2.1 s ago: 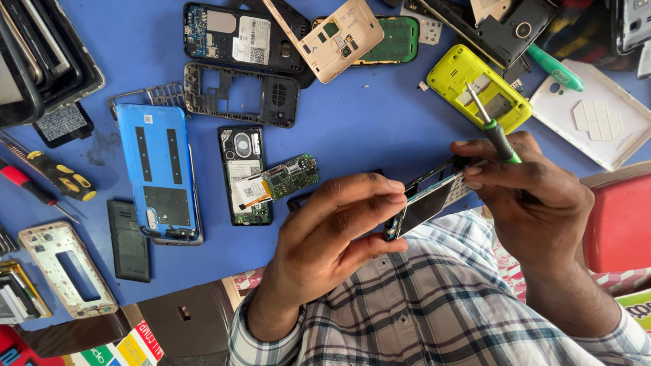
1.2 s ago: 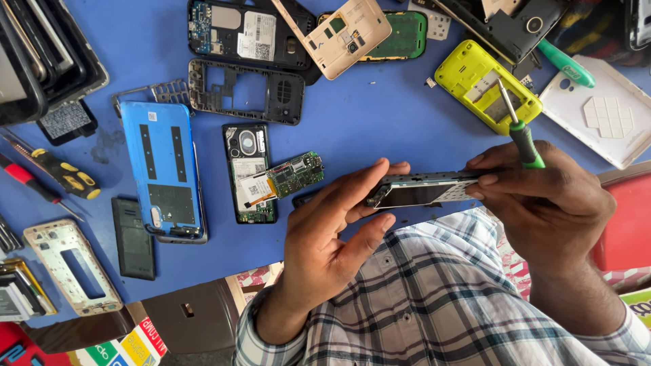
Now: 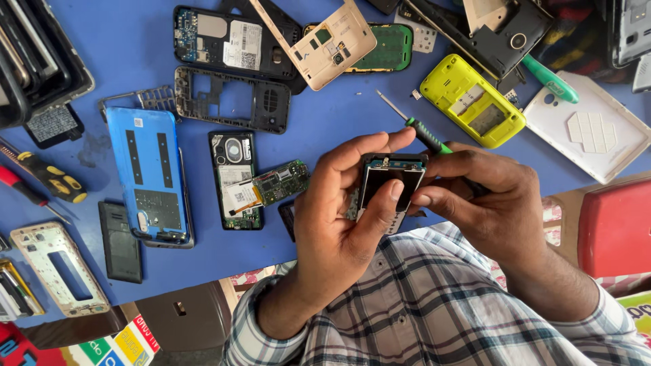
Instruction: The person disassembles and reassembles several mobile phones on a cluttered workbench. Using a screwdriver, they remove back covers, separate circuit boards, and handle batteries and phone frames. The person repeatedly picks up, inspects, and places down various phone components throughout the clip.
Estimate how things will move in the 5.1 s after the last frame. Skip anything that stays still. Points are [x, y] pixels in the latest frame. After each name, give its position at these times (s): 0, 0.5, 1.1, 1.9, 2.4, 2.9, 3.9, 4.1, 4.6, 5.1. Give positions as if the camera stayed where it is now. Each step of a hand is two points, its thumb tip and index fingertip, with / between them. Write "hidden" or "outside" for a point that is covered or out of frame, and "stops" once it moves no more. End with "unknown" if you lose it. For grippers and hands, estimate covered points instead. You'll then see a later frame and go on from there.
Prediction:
green and black screwdriver: [421, 131] [416, 125] [419, 134] [407, 135] [403, 137] [413, 144] [440, 170] [432, 158] [415, 143] [410, 138]
blue circuit board with screen and keypad: [388, 193] [401, 187] [408, 205] [401, 204] [399, 204] [399, 203] [417, 231] [412, 213] [364, 176] [359, 167]
black keypad phone inner frame: [395, 158] [417, 176] [409, 196] [388, 186] [387, 185] [397, 202] [419, 236] [410, 216] [335, 135] [339, 127]
left hand: [396, 185]/[382, 139] [406, 181]/[392, 133] [409, 200]/[400, 168] [385, 201]/[387, 165] [384, 200]/[385, 173] [385, 203]/[392, 179] [403, 233]/[407, 211] [393, 222]/[396, 193] [327, 165]/[321, 136] [346, 181]/[320, 133]
right hand: [423, 199]/[421, 173] [426, 196]/[426, 174] [425, 202]/[426, 176] [416, 200]/[417, 172] [417, 200]/[414, 174] [414, 210]/[420, 177] [420, 232]/[427, 193] [430, 238]/[429, 188] [410, 226]/[413, 173] [399, 206]/[401, 164]

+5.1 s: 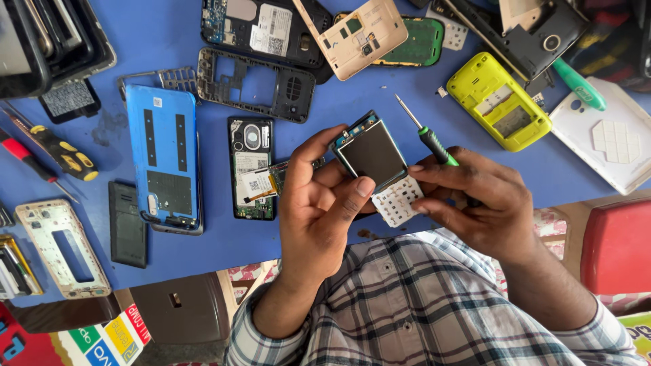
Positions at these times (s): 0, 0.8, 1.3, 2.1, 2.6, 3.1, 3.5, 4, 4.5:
green and black screwdriver: [431, 140] [438, 133] [439, 134] [529, 112] outside outside outside [611, 135] [540, 132]
blue circuit board with screen and keypad: [377, 168] [385, 160] [390, 165] [482, 125] outside outside [645, 152] [576, 177] [504, 138]
black keypad phone inner frame: [354, 125] [349, 140] [351, 142] [379, 130] [390, 126] stops
green circuit board with small display: [270, 180] [270, 180] [270, 180] [270, 180] [270, 180] [270, 180] [270, 180] [277, 165] [277, 172]
left hand: [364, 181]/[340, 130] [385, 191]/[345, 148] [389, 193]/[353, 152] [367, 137]/[334, 96] [392, 132]/[365, 92] [442, 141]/[438, 80] [369, 228]/[332, 187] [337, 233]/[336, 214] [276, 216]/[248, 205]
right hand: [415, 210]/[420, 167] [409, 210]/[424, 154] [416, 220]/[430, 160] [474, 197]/[497, 136] [643, 240]/outside outside [647, 195]/[627, 142] [588, 225]/[563, 155] [490, 211]/[506, 157]

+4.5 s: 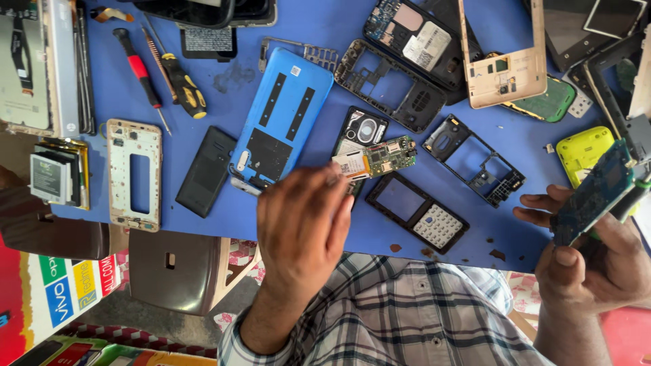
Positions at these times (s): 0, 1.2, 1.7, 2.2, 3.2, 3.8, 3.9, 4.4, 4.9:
green and black screwdriver: [631, 197] [611, 182] [608, 180] [606, 177] [599, 176] [608, 171] [608, 173] hidden hidden
blue circuit board with screen and keypad: [593, 193] [569, 179] [565, 171] [565, 173] [559, 173] [570, 168] [571, 167] [575, 173] [574, 190]
black Jio keypad phone: [357, 147] [342, 161] [331, 174] [321, 186] [341, 195] stops
green circuit board with small display: [374, 160] [419, 157] stops
left hand: [357, 199]/[344, 179] [357, 177]/[331, 134] [294, 176]/[332, 146] [325, 205]/[311, 166] [322, 184]/[320, 163] [355, 145]/[349, 142] [357, 145]/[349, 138] [322, 170]/[317, 160] [335, 161]/[336, 149]
right hand: [565, 252]/[584, 211] [556, 232]/[571, 202] [555, 235]/[566, 198] [554, 229]/[569, 196] [549, 227]/[560, 191] [559, 228]/[577, 198] [563, 226]/[578, 197] [566, 224]/[564, 184] [574, 229]/[558, 178]

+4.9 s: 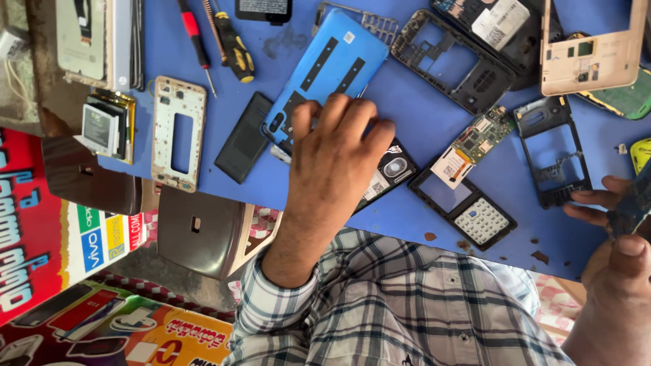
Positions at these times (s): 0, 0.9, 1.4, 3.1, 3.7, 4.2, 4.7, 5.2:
blue circuit board with screen and keypad: [636, 203] [622, 220] [623, 225] hidden [619, 202] [622, 196] [624, 189] [628, 182]
blue smartphone back cover: [325, 81] [317, 90] [317, 91] [299, 80] [323, 77] [334, 80] [343, 71] [343, 71]
small black rectangular back cover: [244, 137] [244, 137] [244, 137] [244, 137] [244, 137] [244, 137] [243, 110] [259, 126]
white smartphone frame: hidden [344, 110] [344, 110] [344, 110] [358, 77] [300, 61] [296, 66] [296, 66]
left hand: [379, 139]/[383, 126] [374, 182]/[376, 169] [366, 168]/[366, 158] [331, 155]/[282, 123] [321, 148]/[303, 89] [310, 141]/[307, 83] [265, 147]/[226, 122] [248, 164]/[243, 155]
right hand: [630, 243]/[617, 190] [628, 240]/[616, 199] [628, 267]/[616, 201] [633, 211]/[607, 197] [614, 228]/[603, 190] [627, 219]/[609, 186] [640, 193]/[607, 187] [617, 227]/[616, 183]

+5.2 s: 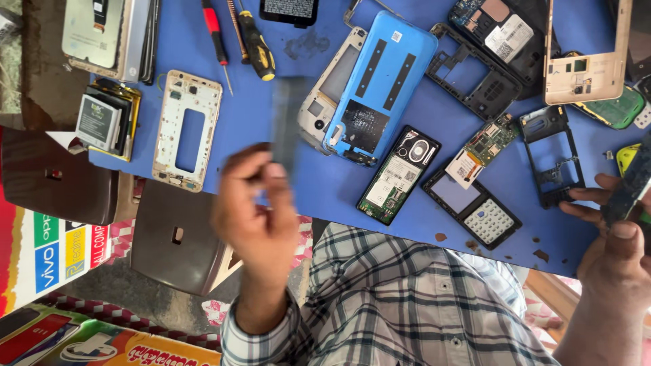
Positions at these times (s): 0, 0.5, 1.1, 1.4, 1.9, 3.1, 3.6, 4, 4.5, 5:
blue circuit board with screen and keypad: [632, 183] [647, 179] outside outside [648, 184] [638, 188] [637, 186] [643, 187] [639, 186] outside
small black rectangular back cover: [287, 127] [342, 124] [359, 164] [360, 156] stops
dark rounded Samsung back cover: [526, 25] [526, 25] [526, 25] [526, 25] [526, 25] [526, 25] [526, 25] [526, 25] [524, 59] [561, 69]
black smartphone body with white label: [500, 34] [500, 34] [500, 34] [500, 34] [500, 34] [500, 34] [478, 64] [466, 76] [460, 75] [455, 47]
left hand: [279, 165]/[274, 156] [321, 147]/[316, 139] [331, 170]/[324, 157] [332, 155]/[319, 151] [504, 72]/[547, 38] [542, 103]/[611, 20] [476, 98]/[529, 47] [502, 55]/[544, 16] [522, 14]/outside [530, 69]/[565, 37]
right hand: [626, 224]/[618, 184] [633, 236]/[646, 197] [649, 238]/[645, 203] outside/[649, 193] [639, 238]/[642, 198] [644, 239]/[639, 195] [640, 237]/[637, 195] [647, 238]/[642, 196] [639, 235]/[635, 198] outside/[642, 194]

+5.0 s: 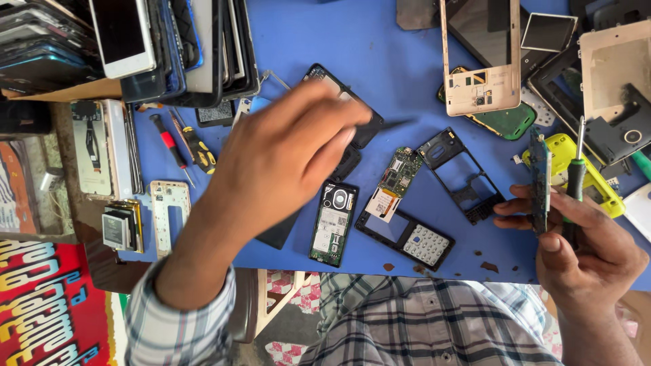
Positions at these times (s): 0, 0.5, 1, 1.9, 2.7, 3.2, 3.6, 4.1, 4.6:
blue circuit board with screen and keypad: [540, 183] [556, 172] [553, 170] [558, 169] [560, 176] [561, 204] [560, 205] [565, 197] [569, 191]
blue smartphone back cover: [259, 106] [259, 106] [259, 106] [259, 106] [259, 106] [265, 155] [274, 184] [272, 166] [257, 146]
small black rectangular back cover: [279, 230] [279, 230] [279, 230] [279, 230] [279, 230] [279, 230] [279, 230] [279, 230] [291, 203]
dark rounded Samsung back cover: [381, 124] [331, 250] [356, 347] [329, 229] [337, 218] [229, 189] stops
left hand: [350, 133]/[353, 112] [300, 244]/[313, 215] [350, 347]/[387, 325] [327, 225]/[306, 198] [349, 238]/[316, 206] [235, 213]/[217, 195] [256, 225]/[232, 218] [298, 227]/[277, 201] [299, 226]/[272, 196]
right hand: [546, 235]/[542, 192] [563, 233]/[562, 191] [560, 230]/[562, 192] [568, 232]/[569, 200] [568, 235]/[559, 197] [577, 233]/[552, 196] [573, 237]/[550, 186] [577, 237]/[557, 201] [580, 230]/[561, 204]

